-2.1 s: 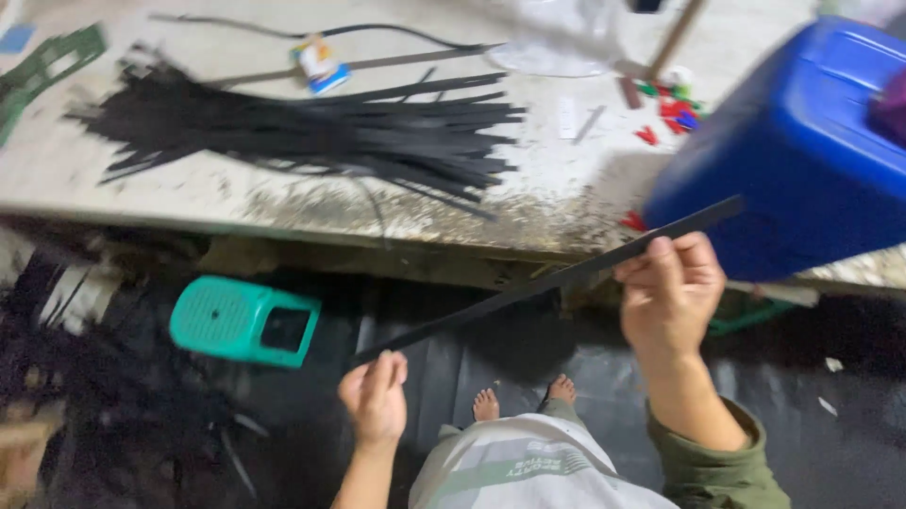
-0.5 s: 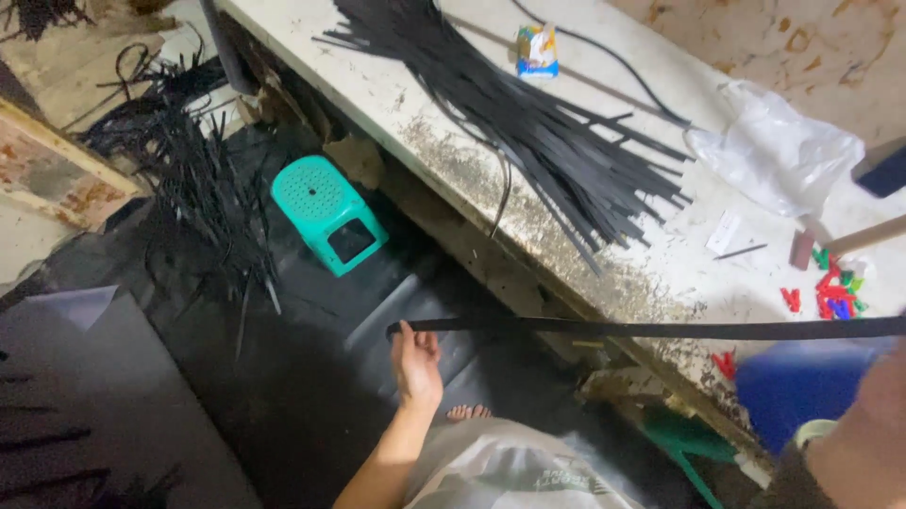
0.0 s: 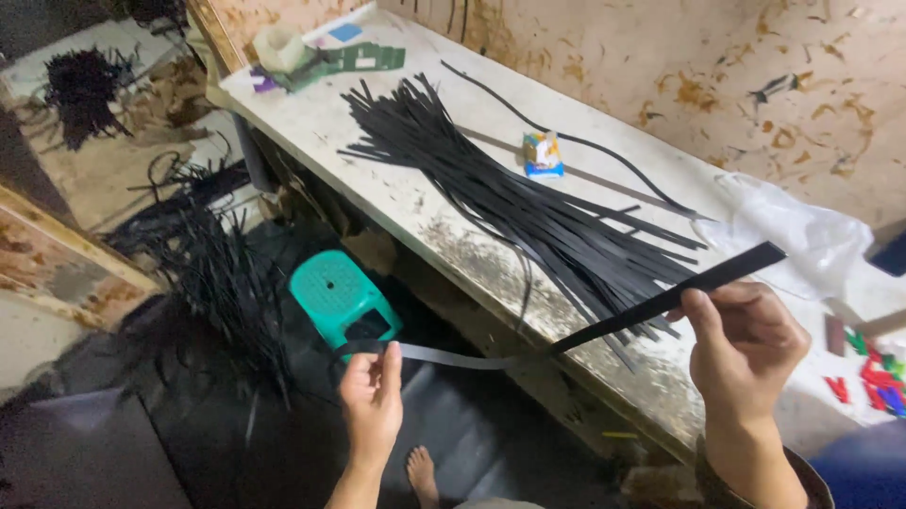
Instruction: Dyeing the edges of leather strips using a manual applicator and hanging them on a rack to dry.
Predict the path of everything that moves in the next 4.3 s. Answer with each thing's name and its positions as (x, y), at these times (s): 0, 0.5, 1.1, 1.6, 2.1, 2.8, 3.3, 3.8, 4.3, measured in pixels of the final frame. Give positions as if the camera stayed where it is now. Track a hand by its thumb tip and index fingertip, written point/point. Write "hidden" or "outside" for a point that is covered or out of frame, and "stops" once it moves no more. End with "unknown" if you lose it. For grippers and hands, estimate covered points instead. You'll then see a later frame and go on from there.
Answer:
long black leather strip: (545, 352) (391, 234) (348, 97) (340, 27) (310, 1) outside outside outside outside
left hand: (392, 351)/(391, 371) (330, 205)/(322, 226) (317, 65)/(307, 88) outside outside outside outside outside outside
right hand: (690, 296)/(706, 303) (500, 178)/(511, 188) (427, 54)/(435, 58) outside outside outside outside outside outside

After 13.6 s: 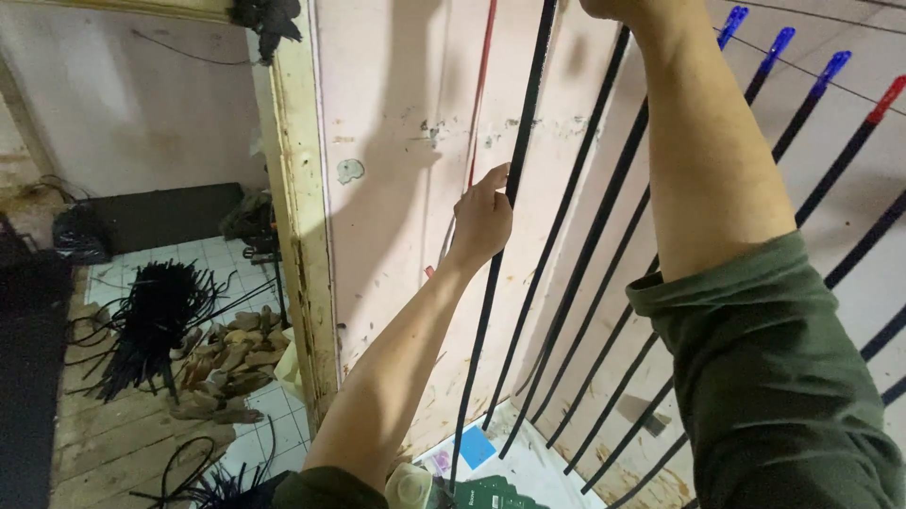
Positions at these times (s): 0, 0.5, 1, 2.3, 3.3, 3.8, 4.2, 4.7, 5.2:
long black leather strip: (507, 205) (492, 213) (486, 219) (384, 369) (384, 369) (384, 369) (384, 369) hidden hidden
left hand: (497, 196)/(508, 168) (483, 203)/(492, 173) (488, 224)/(485, 190) outside outside outside outside outside unknown

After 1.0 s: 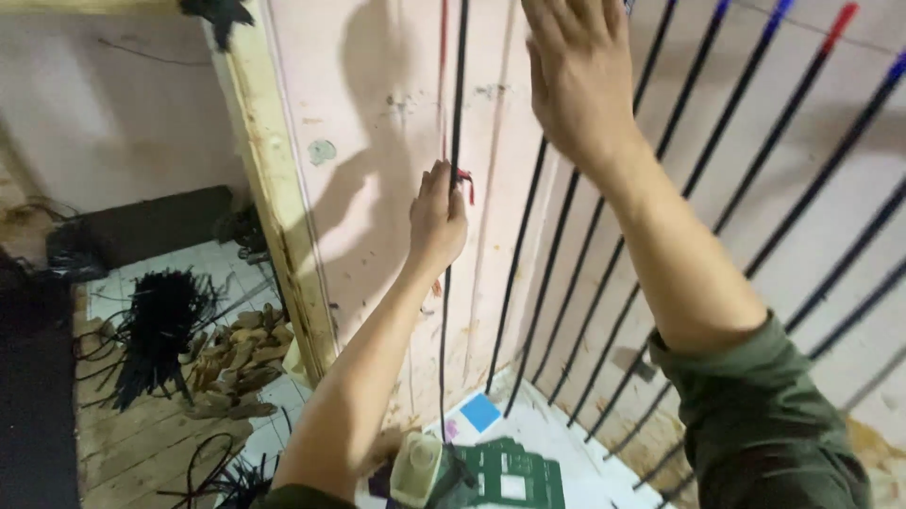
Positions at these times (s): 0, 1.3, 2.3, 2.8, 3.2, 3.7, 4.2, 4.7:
long black leather strip: (453, 191) (384, 351) (384, 351) (384, 351) (384, 351) hidden hidden hidden
left hand: (454, 195)/(448, 162) outside outside outside outside outside outside unknown
right hand: (548, 64)/(536, 22) outside outside outside outside outside unknown

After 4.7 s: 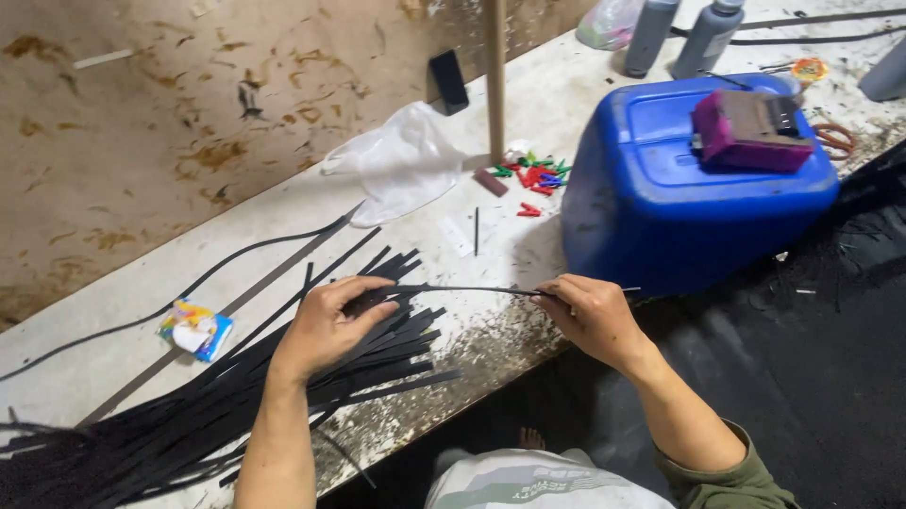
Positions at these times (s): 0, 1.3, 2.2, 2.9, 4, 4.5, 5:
long black leather strip: (354, 300) (761, 51) (765, 72) (687, 82) (542, 128) (609, 114) (612, 119)
left hand: (395, 310)/(400, 287) outside outside (776, 26)/(783, 3) (492, 111)/(484, 74) (743, 102)/(747, 98) (729, 105)/(731, 106)
right hand: (534, 294)/(536, 294) (797, 78)/(801, 65) (783, 80)/(779, 73) (785, 85)/(777, 73) (757, 97)/(762, 103) (763, 97)/(754, 104) (767, 101)/(777, 104)

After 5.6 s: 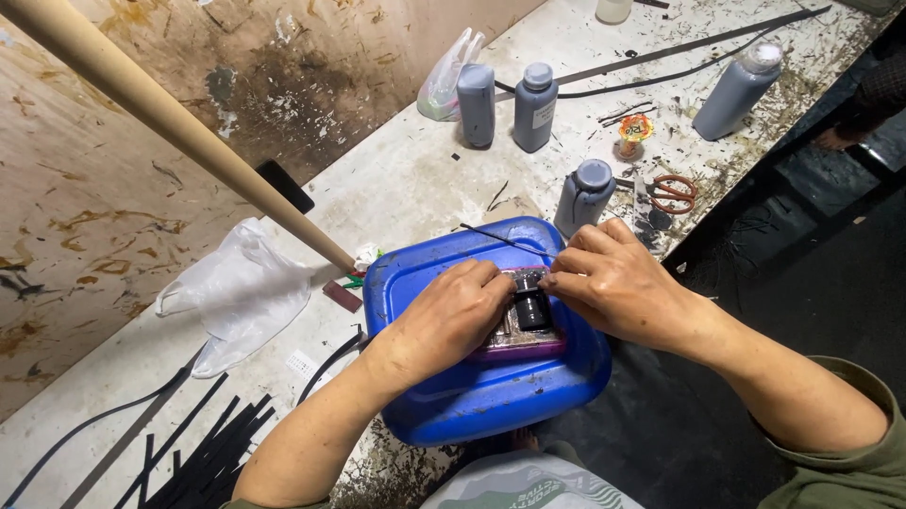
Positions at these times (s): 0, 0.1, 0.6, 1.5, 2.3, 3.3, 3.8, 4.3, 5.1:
long black leather strip: (357, 339) (358, 341) (401, 333) (465, 305) (477, 303) (546, 286) (594, 278) (599, 277) (669, 279)
left hand: (499, 299)/(500, 297) (500, 301)/(502, 298) (505, 300)/(501, 302) (506, 297)/(516, 293) (507, 299)/(520, 289) (503, 300)/(512, 295) (503, 298)/(510, 298) (507, 300)/(523, 295) (501, 300)/(518, 293)
right hand: (547, 285)/(552, 286) (555, 284)/(561, 285) (603, 276)/(611, 275) (661, 260)/(661, 257) (613, 279)/(608, 253) (631, 259)/(632, 267) (675, 260)/(681, 259) (546, 284)/(545, 283) (628, 274)/(627, 278)

